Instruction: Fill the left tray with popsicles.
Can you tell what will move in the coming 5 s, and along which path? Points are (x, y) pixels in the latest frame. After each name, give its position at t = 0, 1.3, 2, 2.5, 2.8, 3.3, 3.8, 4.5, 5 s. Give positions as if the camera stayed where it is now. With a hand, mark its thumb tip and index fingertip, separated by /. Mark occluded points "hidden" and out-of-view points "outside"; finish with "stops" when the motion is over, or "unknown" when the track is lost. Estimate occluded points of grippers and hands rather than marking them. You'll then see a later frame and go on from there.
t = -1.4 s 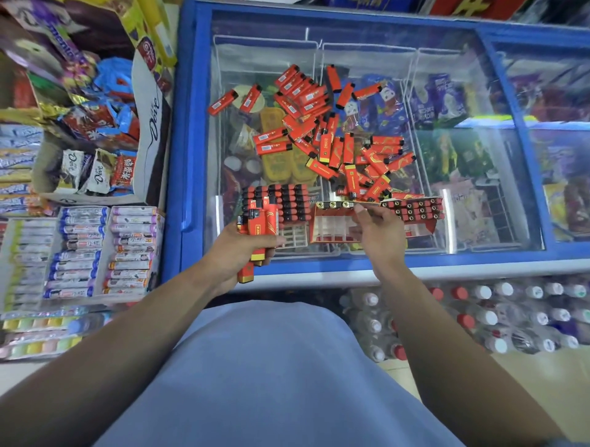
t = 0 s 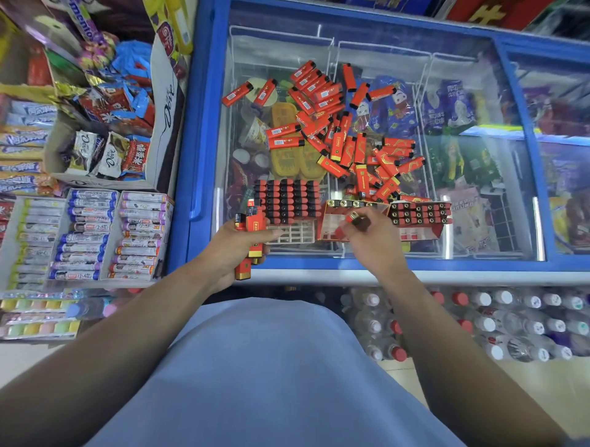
bunch of red lighters: (251, 234) (264, 243) (250, 247) (316, 241) (312, 248) (301, 251) (281, 251) (285, 234) (303, 242)
red lighter with gold top: (360, 221) (362, 205) (380, 207) (380, 207) (380, 207) hidden hidden hidden hidden
red lighter with gold top: hidden hidden (344, 251) (404, 232) (393, 230) hidden hidden hidden hidden
red lighter with gold top: hidden hidden hidden hidden hidden hidden (345, 221) (329, 209) (330, 210)
left hand: (281, 232)/(274, 226) (290, 236)/(287, 230) (269, 225)/(272, 231) (344, 229)/(338, 231) (341, 240)/(336, 235) (334, 249)/(320, 239) (301, 238)/(301, 232) (302, 210)/(306, 216) (328, 227)/(329, 234)
right hand: (343, 220)/(345, 221) (354, 210)/(357, 203) (340, 235)/(347, 230) (405, 239)/(403, 230) (397, 234)/(395, 225) (383, 223)/(383, 214) (352, 216)/(351, 208) (339, 210)/(337, 200) (331, 234)/(328, 234)

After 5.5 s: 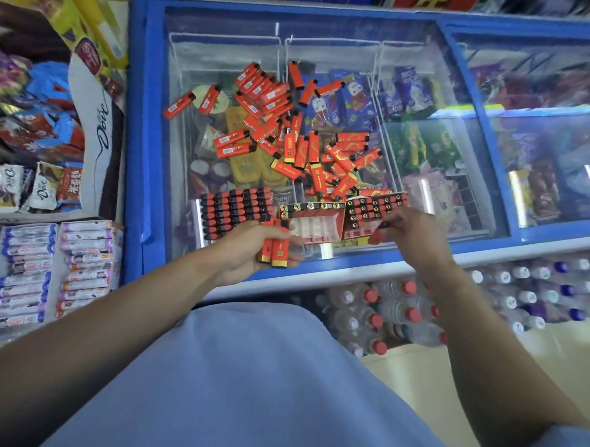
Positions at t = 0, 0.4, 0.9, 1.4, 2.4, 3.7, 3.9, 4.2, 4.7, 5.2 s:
red lighter with gold top: (379, 233) (373, 220) (368, 221) (371, 225) hidden hidden hidden hidden hidden hidden
red lighter with gold top: hidden hidden hidden hidden (391, 237) (382, 213) hidden hidden hidden hidden
red lighter with gold top: hidden hidden hidden hidden (329, 266) (365, 258) (369, 253) (416, 217) (397, 220) hidden
left hand: (289, 236)/(298, 241) (289, 235)/(299, 232) (288, 236)/(294, 232) (283, 253)/(289, 244) (349, 262)/(347, 255) (373, 263)/(374, 258) (376, 260)/(380, 255) (374, 251)/(357, 232) (377, 252)/(365, 232) (289, 163)/(272, 123)
right hand: (385, 231)/(385, 226) (375, 223)/(375, 212) (373, 229)/(371, 219) (377, 229)/(374, 222) (409, 233)/(404, 237) (381, 211)/(384, 233) (369, 245)/(371, 247) (407, 222)/(412, 215) (396, 225)/(393, 213) (377, 172)/(373, 156)

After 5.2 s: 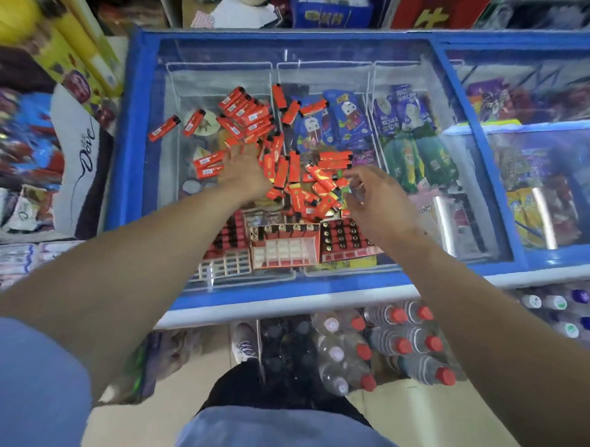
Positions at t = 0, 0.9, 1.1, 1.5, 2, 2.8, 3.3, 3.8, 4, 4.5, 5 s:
bunch of red lighters with black tops: (245, 115) (261, 111) (268, 116) (263, 113) (243, 110) (165, 165) (151, 190) (173, 239) (192, 250) (196, 282) (180, 295)
handful of red lighters: (278, 164) (278, 164) (278, 164) (287, 154) (287, 149) (253, 158) (222, 167) (227, 216) (250, 231) hidden hidden
red lighter with black top: hidden hidden hidden hidden hidden hidden hidden hidden hidden (238, 242) (247, 259)
left hand: (265, 184)/(249, 144) (278, 130)/(248, 87) (282, 133)/(257, 102) (275, 132)/(261, 118) (252, 133)/(245, 122) (190, 175)/(182, 169) (168, 182)/(177, 181) (201, 241)/(205, 230) (220, 257)/(222, 247) (221, 295)/(218, 282) (204, 298)/(198, 289)
right hand: (349, 193)/(345, 176) (279, 149)/(289, 129) (281, 153)/(290, 135) (287, 157)/(296, 136) (297, 160)/(299, 136) (243, 149)/(254, 121) (183, 145)/(183, 149) (217, 181)/(205, 190) (244, 189)/(226, 214) (242, 225)/(219, 229) (238, 255)/(241, 258)

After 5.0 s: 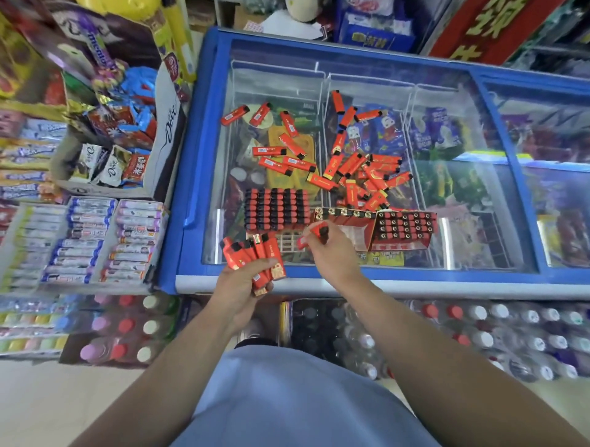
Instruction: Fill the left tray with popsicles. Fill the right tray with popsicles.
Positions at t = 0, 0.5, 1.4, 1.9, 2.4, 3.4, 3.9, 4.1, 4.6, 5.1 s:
bunch of red lighters with black tops: (254, 256) (251, 254) (248, 254) (245, 254) (270, 262) (275, 261) (287, 259) (276, 260) (231, 266) (222, 262)
red lighter with black top: (313, 234) (295, 229) hidden hidden hidden hidden hidden hidden hidden hidden
red lighter with black top: hidden hidden (297, 247) (309, 228) hidden hidden hidden hidden hidden hidden
red lighter with gold top: hidden hidden hidden hidden (288, 267) (333, 218) stops
red lighter with black top: hidden hidden hidden hidden hidden hidden (298, 258) (310, 264) (275, 251) (251, 238)
left hand: (277, 261)/(270, 253) (274, 259)/(268, 250) (279, 259)/(271, 255) (275, 258)/(266, 254) (298, 276)/(294, 265) (307, 274)/(291, 267) (319, 274)/(309, 267) (303, 262)/(296, 258) (251, 261)/(249, 261) (241, 254)/(238, 252)
right hand: (307, 229)/(307, 233) (296, 228)/(298, 231) (301, 236)/(307, 234) (309, 231)/(307, 221) (290, 248)/(286, 243) (338, 222)/(342, 206) (293, 256)/(299, 250) (309, 240)/(313, 243) (278, 231)/(283, 241) (264, 238)/(253, 238)

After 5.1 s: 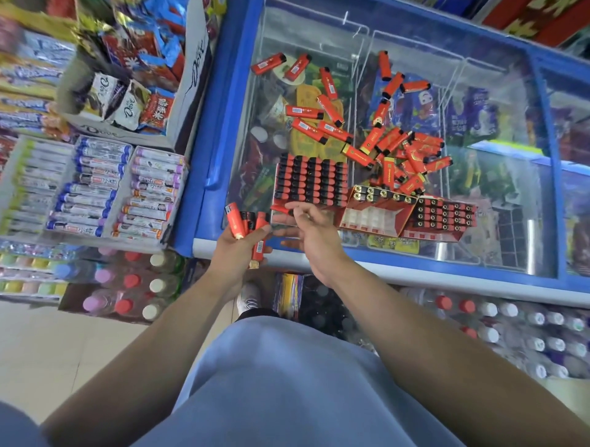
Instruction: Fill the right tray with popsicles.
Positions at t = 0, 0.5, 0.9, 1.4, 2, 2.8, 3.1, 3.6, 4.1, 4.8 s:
bunch of red lighters with black tops: (247, 230) (249, 228) (256, 233) (251, 231) (260, 234) (260, 231) (268, 231) (277, 228) (269, 238) (281, 239)
red lighter with black top: hidden hidden (277, 246) (296, 216) (290, 201) hidden hidden hidden hidden hidden
red lighter with black top: hidden hidden hidden hidden hidden hidden hidden (309, 233) (324, 218) (303, 208)
left hand: (269, 224)/(265, 222) (272, 223)/(264, 221) (283, 232)/(280, 229) (268, 226)/(266, 224) (278, 236)/(279, 227) (277, 231)/(279, 227) (287, 233)/(286, 224) (301, 236)/(299, 234) (281, 231)/(286, 229) (298, 240)/(294, 234)
right hand: (297, 211)/(285, 209) (278, 194)/(287, 213) (282, 219)/(287, 226) (306, 212)/(306, 216) (287, 201)/(294, 223) (315, 214)/(317, 207) (315, 205)/(321, 196) (316, 227)/(318, 227) (336, 211)/(338, 216) (305, 208)/(316, 224)

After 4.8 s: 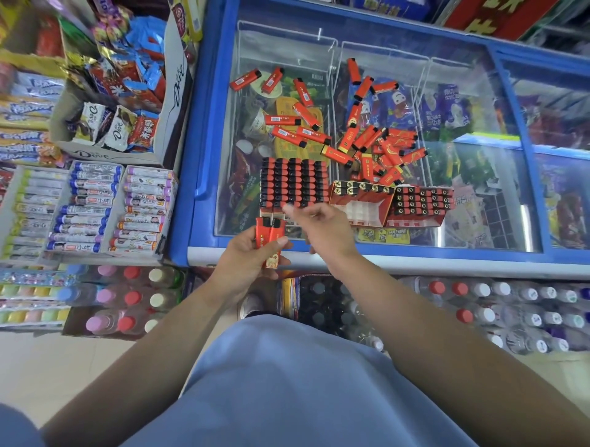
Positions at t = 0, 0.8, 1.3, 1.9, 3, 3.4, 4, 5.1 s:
bunch of red and gold lighters: (396, 147) (396, 147) (396, 147) (396, 147) (396, 147) (396, 147) (407, 153) (412, 155)
left hand: (284, 236)/(282, 232) (277, 239)/(273, 238) (280, 241)/(272, 236) (265, 241)/(266, 221) (312, 163)/(313, 132) (405, 179)/(410, 134) (387, 169)/(420, 126) (392, 156)/(410, 135)
right hand: (287, 205)/(300, 220) (322, 210)/(324, 199) (325, 206)/(328, 205) (282, 226)/(282, 218) (354, 173)/(354, 168) (466, 162)/(472, 148) (403, 187)/(423, 145) (428, 163)/(425, 156)

